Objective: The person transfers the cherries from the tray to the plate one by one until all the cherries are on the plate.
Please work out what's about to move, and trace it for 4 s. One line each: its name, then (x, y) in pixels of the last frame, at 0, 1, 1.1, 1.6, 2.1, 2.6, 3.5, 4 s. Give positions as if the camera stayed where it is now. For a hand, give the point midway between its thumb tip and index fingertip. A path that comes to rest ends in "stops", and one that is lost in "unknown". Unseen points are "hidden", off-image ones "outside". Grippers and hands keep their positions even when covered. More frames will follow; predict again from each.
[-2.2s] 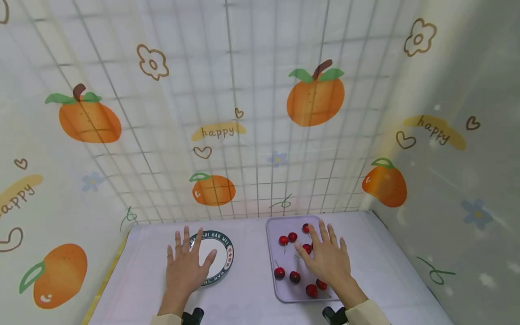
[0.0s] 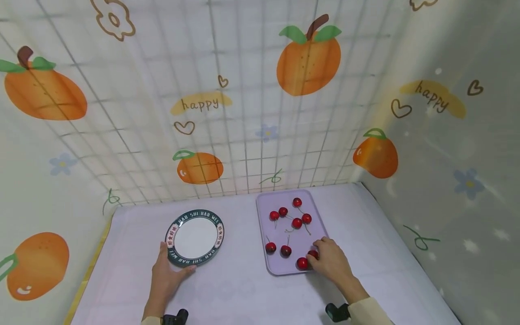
red cherry: (313, 255) (313, 249) (312, 247) (305, 231) (287, 214) (264, 208) (215, 222) (199, 236)
right hand: (325, 248) (327, 249) (326, 246) (319, 231) (301, 213) (279, 208) (231, 219) (215, 231)

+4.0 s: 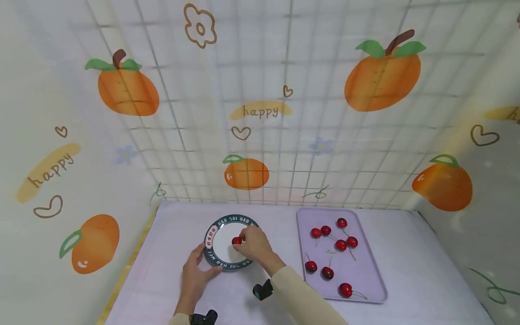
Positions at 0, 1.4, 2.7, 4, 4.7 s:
red cherry: (237, 241) (232, 252) stops
right hand: (254, 239) (264, 237) (340, 238) (370, 258) (373, 257)

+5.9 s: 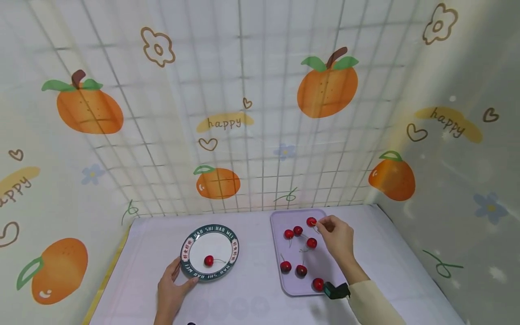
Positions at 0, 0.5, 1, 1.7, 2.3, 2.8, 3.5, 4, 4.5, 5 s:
red cherry: (311, 221) (296, 212) (270, 215) (232, 230) (220, 247) (221, 252) stops
right hand: (332, 220) (316, 213) (292, 215) (256, 228) (247, 244) (247, 249) (250, 249) (269, 238) (290, 238) (311, 242)

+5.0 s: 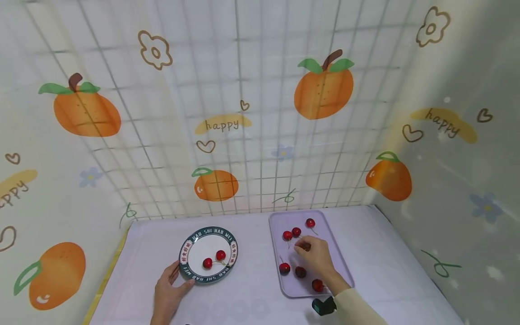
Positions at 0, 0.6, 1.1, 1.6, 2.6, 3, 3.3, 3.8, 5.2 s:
red cherry: (318, 285) (318, 285) (318, 285) (316, 286) (317, 269) (316, 257) (310, 244) (295, 232) (232, 240)
right hand: (310, 243) (333, 260) (336, 270) (331, 277) (332, 266) (331, 253) (324, 241) (311, 230) (248, 235)

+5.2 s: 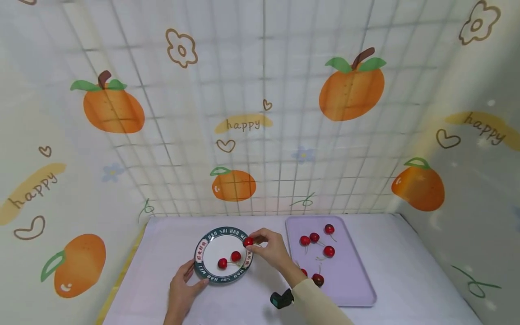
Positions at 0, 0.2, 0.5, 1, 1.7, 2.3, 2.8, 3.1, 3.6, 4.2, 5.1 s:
red cherry: (248, 242) (243, 246) (240, 246) stops
right hand: (264, 238) (260, 241) (257, 241) (255, 243) (256, 243) (269, 236) (293, 235) (312, 236) (331, 248) (336, 259) (336, 265)

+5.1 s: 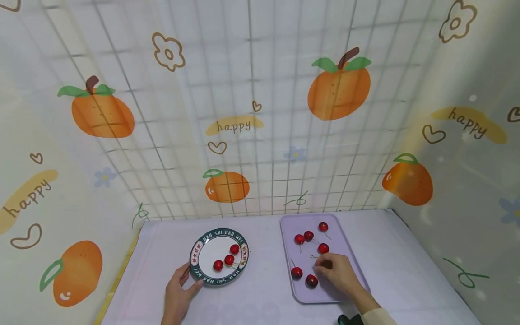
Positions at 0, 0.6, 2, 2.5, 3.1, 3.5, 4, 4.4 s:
dark red cherry: (311, 281) (314, 271) (296, 243) (279, 244) (257, 244) (246, 245) (230, 255) (224, 266)
right hand: (330, 262) (332, 251) (316, 227) (299, 228) (277, 228) (266, 232) (249, 241) (241, 252)

